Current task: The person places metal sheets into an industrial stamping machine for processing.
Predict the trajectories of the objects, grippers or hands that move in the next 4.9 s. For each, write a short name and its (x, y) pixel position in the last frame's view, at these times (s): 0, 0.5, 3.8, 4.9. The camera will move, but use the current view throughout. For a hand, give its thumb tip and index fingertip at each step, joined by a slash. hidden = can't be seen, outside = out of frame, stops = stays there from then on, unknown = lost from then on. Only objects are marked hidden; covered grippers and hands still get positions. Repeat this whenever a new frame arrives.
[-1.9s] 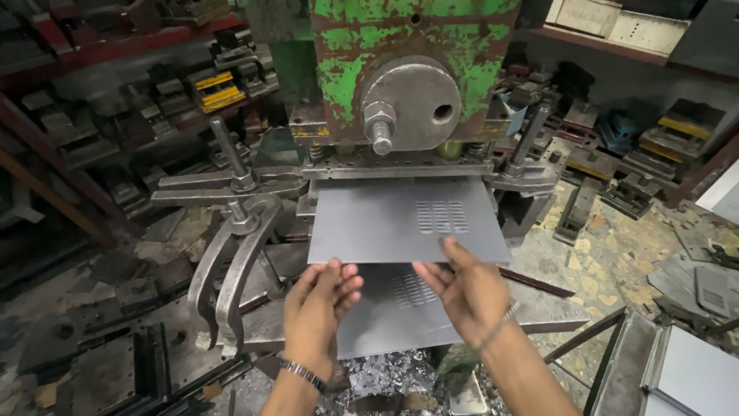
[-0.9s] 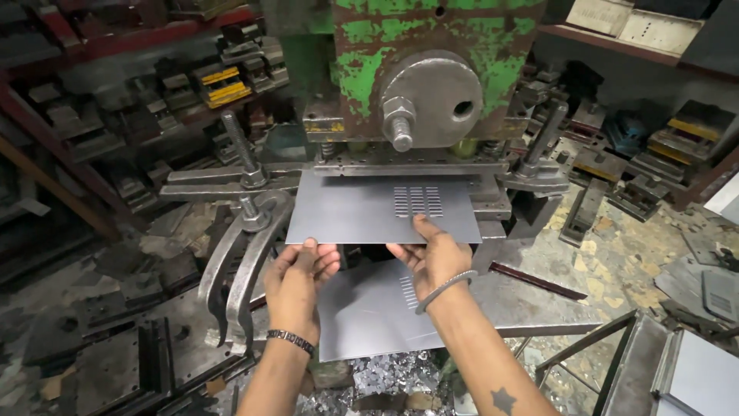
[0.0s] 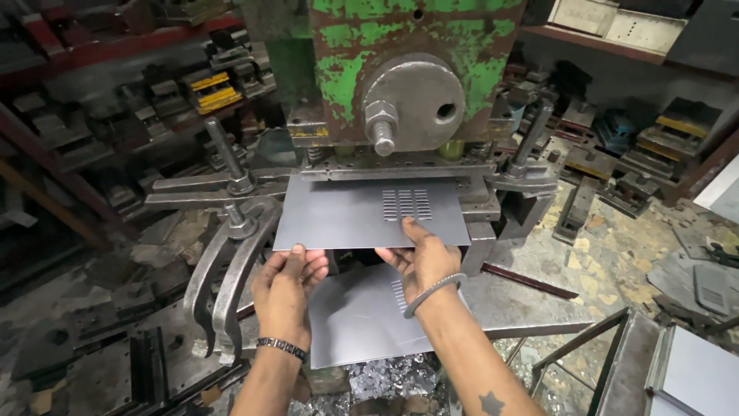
grey vented metal sheet: (372, 213) (370, 208) (385, 325) (385, 325)
grey vented metal sheet: hidden hidden (315, 315) (379, 213)
right hand: (409, 218)/(405, 221) (407, 215)/(405, 216) (367, 345)/(350, 329) (403, 229)/(403, 232)

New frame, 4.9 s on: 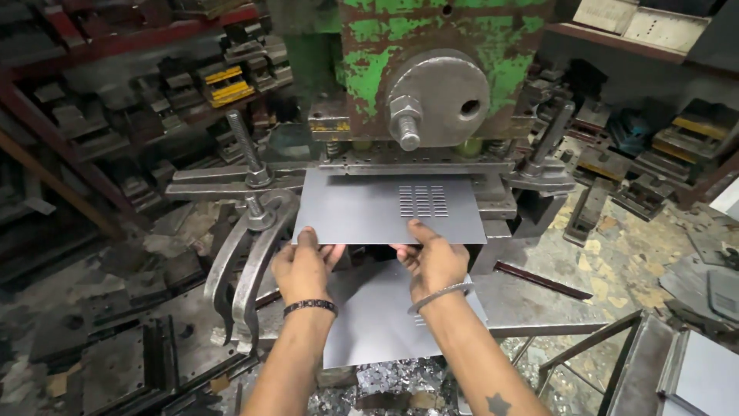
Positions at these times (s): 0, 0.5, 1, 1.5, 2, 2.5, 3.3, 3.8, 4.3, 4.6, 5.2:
grey vented metal sheet: (390, 208) (407, 210) (391, 206) (389, 206) (390, 203) (433, 246) (413, 337) (417, 310) (427, 300) stops
left hand: (308, 229)/(317, 237) (326, 230)/(335, 235) (309, 227)/(320, 237) (306, 227)/(316, 238) (308, 223)/(319, 233) (318, 322)/(305, 323) (314, 371)/(336, 371) (336, 347)/(341, 333) (349, 311)/(345, 289) (354, 307)/(334, 272) (342, 310)/(333, 296)
right hand: (414, 223)/(414, 227) (432, 225)/(434, 228) (416, 220)/(420, 226) (415, 220)/(419, 227) (417, 216)/(422, 226) (468, 266)/(468, 263) (409, 384)/(391, 357) (480, 290)/(500, 262) (492, 290)/(493, 278) (482, 299)/(496, 249) (494, 298)/(498, 280)

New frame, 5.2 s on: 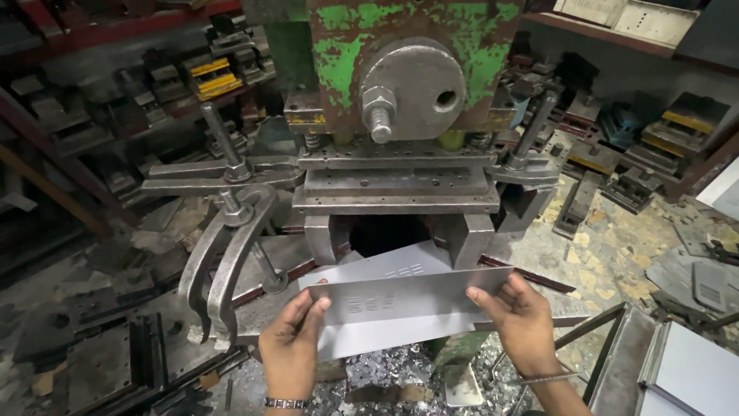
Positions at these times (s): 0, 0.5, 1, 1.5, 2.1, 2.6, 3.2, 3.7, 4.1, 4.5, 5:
grey vented metal sheet: (411, 296) (410, 301) (411, 321) (410, 320) (409, 316) (394, 294) (392, 296) (402, 294) (400, 296) (403, 306) (411, 305)
left hand: (322, 307)/(314, 292) (324, 298)/(318, 287) (320, 307)/(321, 298) (318, 304)/(306, 275) (319, 297)/(313, 276) (313, 264)/(309, 258) (314, 263)/(311, 257) (310, 275)/(310, 267) (303, 277)/(305, 269) (311, 286)/(302, 268) (315, 288)/(312, 272)
right hand: (475, 294)/(479, 275) (478, 293)/(481, 279) (483, 305)/(483, 293) (487, 304)/(506, 260) (483, 300)/(498, 264) (458, 276)/(473, 277) (459, 277)/(471, 278) (483, 277)/(489, 274) (483, 275)/(488, 274) (481, 283)/(493, 263) (491, 283)/(503, 261)

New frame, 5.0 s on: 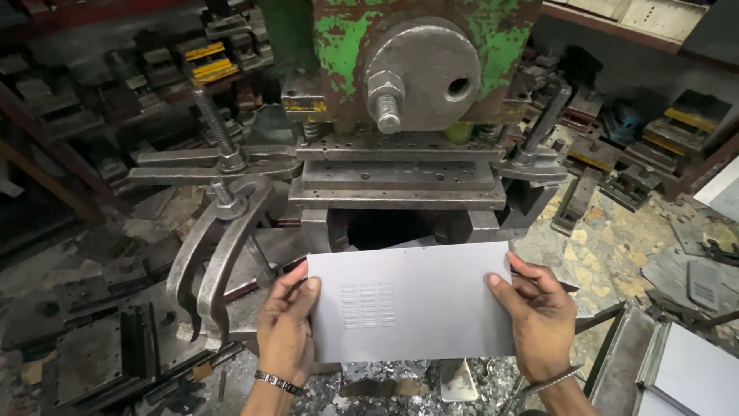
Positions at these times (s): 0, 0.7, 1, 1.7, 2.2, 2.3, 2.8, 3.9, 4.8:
grey vented metal sheet: (412, 303) (405, 304) (395, 305) (431, 328) (381, 311) (389, 306) (390, 307) (384, 303) (388, 311)
left hand: (313, 283)/(310, 267) (307, 283)/(305, 266) (321, 279)/(302, 254) (414, 373)/(428, 322) (388, 330)/(394, 341) (394, 332)/(412, 348) (430, 285)/(403, 249) (350, 354)/(306, 310) unknown
right hand: (495, 281)/(507, 259) (488, 282)/(499, 259) (469, 272)/(483, 242) (576, 273)/(529, 270) (560, 275)/(523, 274) (558, 278)/(524, 276) (456, 352)/(472, 348) (475, 342)/(475, 333) (485, 397)/(487, 379)

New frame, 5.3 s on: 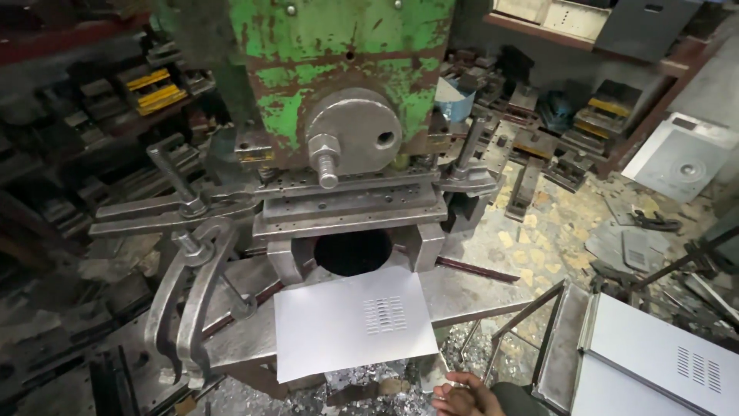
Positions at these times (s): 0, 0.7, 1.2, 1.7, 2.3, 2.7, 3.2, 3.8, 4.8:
grey vented metal sheet: hidden hidden (365, 249) (370, 226) (334, 229) (337, 229) (334, 230) (332, 228) (361, 322)
right hand: (461, 382)/(452, 378) (473, 385)/(453, 381) (407, 277)/(401, 271) (406, 236)/(405, 235) (367, 238)/(367, 239) (369, 235)/(371, 239) (366, 235)/(372, 243) (364, 233)/(367, 242) (400, 340)/(391, 352)

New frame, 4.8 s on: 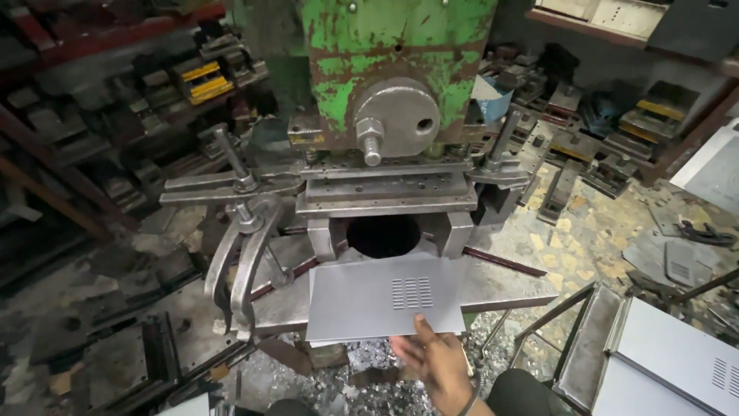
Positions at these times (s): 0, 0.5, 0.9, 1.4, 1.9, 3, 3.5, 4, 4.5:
grey vented metal sheet: hidden hidden hidden (391, 217) (382, 208) (364, 208) (363, 205) (365, 205) (388, 290)
right hand: (421, 316)/(412, 328) (428, 347)/(423, 371) (383, 369)/(374, 360) (423, 239)/(416, 240) (405, 219)/(404, 218) (389, 217)/(387, 221) (388, 216)/(389, 221) (389, 218)/(387, 218) (412, 303)/(406, 306)

